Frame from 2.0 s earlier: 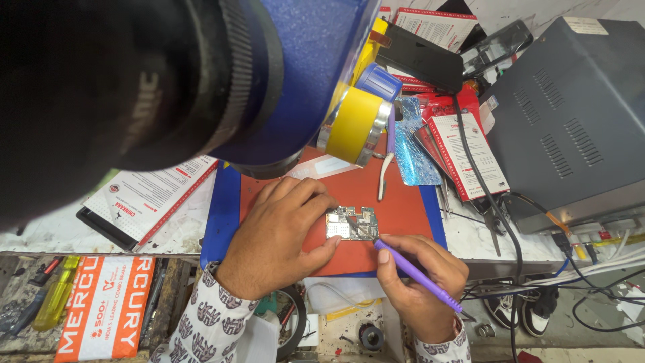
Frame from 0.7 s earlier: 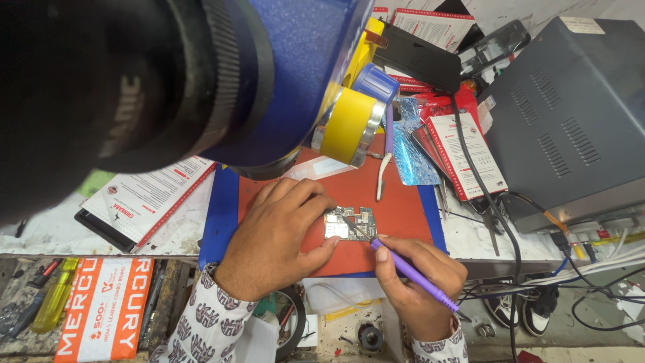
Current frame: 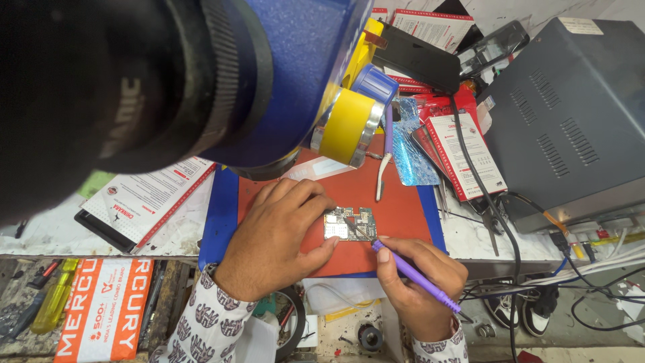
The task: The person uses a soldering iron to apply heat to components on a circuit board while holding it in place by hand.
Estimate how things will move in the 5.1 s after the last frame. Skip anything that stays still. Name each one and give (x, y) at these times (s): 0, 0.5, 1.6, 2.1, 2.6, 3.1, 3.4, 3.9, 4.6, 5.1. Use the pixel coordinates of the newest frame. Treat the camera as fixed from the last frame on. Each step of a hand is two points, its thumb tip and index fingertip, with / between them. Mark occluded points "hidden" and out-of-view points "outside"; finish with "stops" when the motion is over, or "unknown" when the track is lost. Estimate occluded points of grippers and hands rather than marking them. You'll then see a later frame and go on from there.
purple-handled soldering iron: (405, 267) (405, 266) (406, 266) (407, 266) (415, 260) (424, 234) stops
right hand: (382, 246)/(386, 237) (383, 246)/(387, 237) (384, 245)/(388, 237) (385, 246)/(387, 238) (390, 246)/(392, 233) (400, 235)/(395, 221) stops

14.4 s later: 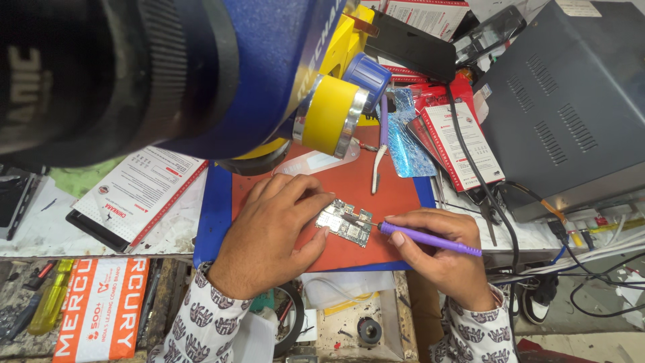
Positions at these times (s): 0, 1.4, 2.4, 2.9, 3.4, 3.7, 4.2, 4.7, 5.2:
purple-handled soldering iron: (417, 236) (426, 234) (418, 243) (415, 244) (414, 246) (415, 244) (416, 244) (424, 241) (433, 244)
left hand: (322, 235)/(329, 199) (326, 236)/(326, 200) (336, 252)/(324, 204) (328, 254)/(331, 196) (327, 254)/(331, 198) (327, 255)/(331, 198) (329, 255)/(332, 197) (343, 261)/(332, 197) (338, 262)/(340, 170)
right hand: (396, 234)/(390, 218) (404, 231)/(399, 217) (395, 244)/(391, 226) (393, 246)/(388, 229) (393, 246)/(388, 229) (392, 245)/(388, 228) (393, 245)/(389, 229) (402, 239)/(396, 224) (416, 240)/(407, 230)

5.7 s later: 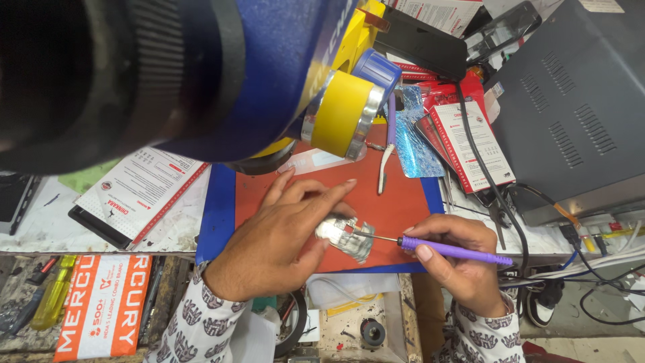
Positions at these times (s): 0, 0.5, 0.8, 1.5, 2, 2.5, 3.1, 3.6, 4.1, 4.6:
purple-handled soldering iron: (439, 249) (424, 246) (422, 246) (420, 247) (437, 243) (433, 243) stops
left hand: (320, 245)/(348, 177) (346, 266)/(341, 181) (345, 266)/(343, 184) (345, 266)/(342, 187) (330, 266)/(347, 183) (340, 264)/(346, 186) stops
right hand: (419, 248)/(412, 234) (402, 245)/(397, 227) (399, 245)/(394, 227) (397, 244)/(392, 228) (413, 242)/(407, 226) (408, 241)/(404, 228) stops

